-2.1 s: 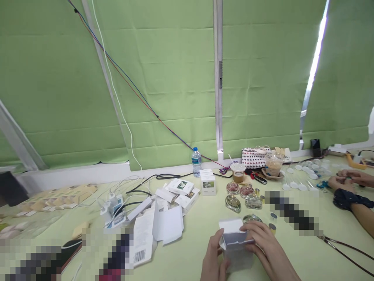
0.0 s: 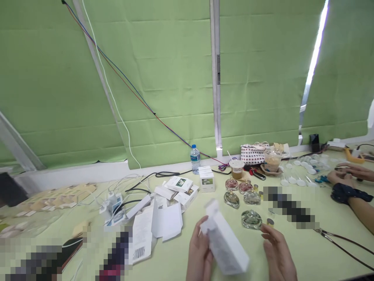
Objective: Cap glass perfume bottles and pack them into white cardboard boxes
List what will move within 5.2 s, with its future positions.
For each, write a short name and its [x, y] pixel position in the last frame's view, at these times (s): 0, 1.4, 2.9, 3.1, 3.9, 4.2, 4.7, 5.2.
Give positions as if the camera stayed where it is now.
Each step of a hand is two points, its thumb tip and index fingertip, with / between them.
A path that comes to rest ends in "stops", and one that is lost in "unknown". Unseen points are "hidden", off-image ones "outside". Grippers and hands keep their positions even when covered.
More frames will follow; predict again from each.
white cardboard perfume box: [226, 242] [215, 234] [212, 233] stops
greenish glass perfume bottle: [231, 199] [231, 198] [252, 244] [253, 240] [251, 247] [257, 252] [254, 245] [254, 244]
gold perfume cap: [270, 224] [270, 224] [270, 224] [270, 224] [273, 235] [273, 235] [277, 237] [275, 239]
left hand: [207, 232]/[206, 220] [202, 241]/[199, 226] [257, 271]/[241, 236] [255, 252]/[243, 224] [251, 265]/[244, 236] [252, 266]/[243, 228] [245, 258]/[247, 232] [245, 254]/[246, 228]
right hand: [266, 237]/[261, 226] [235, 196]/[236, 183] [263, 238]/[258, 228] [276, 228]/[270, 219] [270, 236]/[272, 235] [272, 236]/[272, 233] [279, 238]/[268, 228] [276, 237]/[271, 239]

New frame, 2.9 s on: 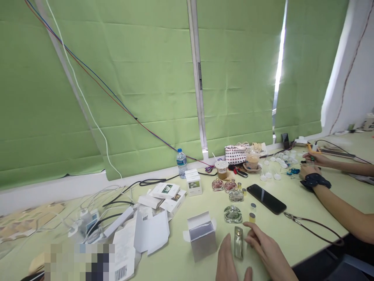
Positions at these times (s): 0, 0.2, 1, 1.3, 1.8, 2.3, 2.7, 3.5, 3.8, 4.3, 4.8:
greenish glass perfume bottle: [238, 243] [239, 238] [238, 246] [243, 249] [240, 243] [240, 243] [241, 243] [244, 245] [244, 247] stops
gold perfume cap: [252, 218] [252, 218] [256, 230] [257, 230] [260, 231] [257, 234] [260, 224] [267, 227] stops
small gold spray pump: hidden hidden hidden hidden hidden hidden [254, 233] [248, 232] [244, 233] stops
left hand: [244, 269]/[228, 237] [241, 250]/[230, 225] [239, 264]/[231, 236] [240, 265]/[230, 228] [233, 258]/[233, 231] [233, 254]/[233, 228] [235, 257]/[234, 229] [236, 250]/[240, 234] [235, 251]/[241, 235] stops
right hand: [247, 235]/[243, 226] [258, 223]/[254, 216] [254, 232]/[256, 230] [256, 231]/[256, 229] [262, 232]/[253, 224] [259, 232]/[255, 234] [261, 224]/[254, 218] [250, 226]/[248, 226] [247, 226]/[245, 229] [245, 227]/[244, 232] [246, 230]/[244, 232]

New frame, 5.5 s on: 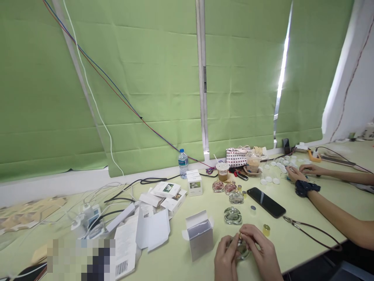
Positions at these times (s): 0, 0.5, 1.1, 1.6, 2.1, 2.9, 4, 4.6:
white cardboard perfume box: [200, 237] [200, 237] [200, 237] [200, 237] [200, 237] [200, 237] [206, 245] [206, 242]
white cardboard box insert: [199, 229] [199, 229] [199, 229] [199, 229] [199, 229] [199, 229] [207, 246] [206, 241]
greenish glass perfume bottle: [242, 249] [242, 247] [242, 247] [240, 247] [241, 248] [236, 239] [205, 238] [208, 238]
gold perfume cap: [266, 230] [264, 230] [244, 228] [240, 232] [240, 236] [245, 231] [213, 231] [211, 231]
right hand: [245, 236]/[241, 235] [259, 232]/[254, 224] [249, 229]/[245, 221] [244, 233]/[239, 227] [246, 239]/[238, 231] [245, 239]/[240, 224] [214, 237]/[205, 230] [214, 246]/[203, 224]

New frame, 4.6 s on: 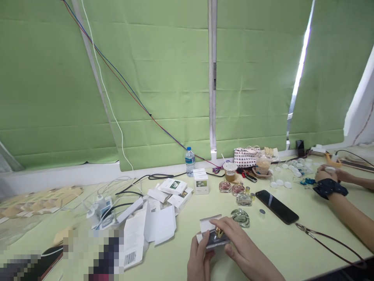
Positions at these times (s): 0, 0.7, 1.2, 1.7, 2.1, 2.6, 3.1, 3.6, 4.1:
left hand: [204, 252]/[210, 234] [206, 250]/[213, 240] [207, 247]/[214, 239] [207, 248]/[207, 233] [205, 247]/[194, 237] [206, 248]/[198, 240] [207, 250]/[206, 240] [207, 248]/[208, 238] [205, 245]/[209, 237]
right hand: [222, 247]/[210, 224] [218, 241]/[216, 233] [216, 240]/[211, 236] [231, 225]/[223, 225] [231, 224]/[229, 221] [226, 228]/[227, 235] [221, 224]/[223, 225] [223, 226]/[222, 222] [219, 238]/[215, 231]

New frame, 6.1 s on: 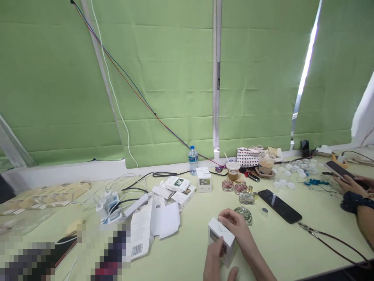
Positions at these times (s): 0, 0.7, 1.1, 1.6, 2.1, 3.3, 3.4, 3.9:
white cardboard perfume box: [222, 240] [224, 242] [224, 242] [221, 238] [215, 236] [207, 191] stops
right hand: [220, 216]/[219, 220] [231, 228]/[224, 223] [232, 230]/[226, 218] [233, 263]/[226, 218] [224, 251]/[218, 225] [213, 204]/[217, 190] [211, 198]/[216, 187] [205, 194]/[208, 189]

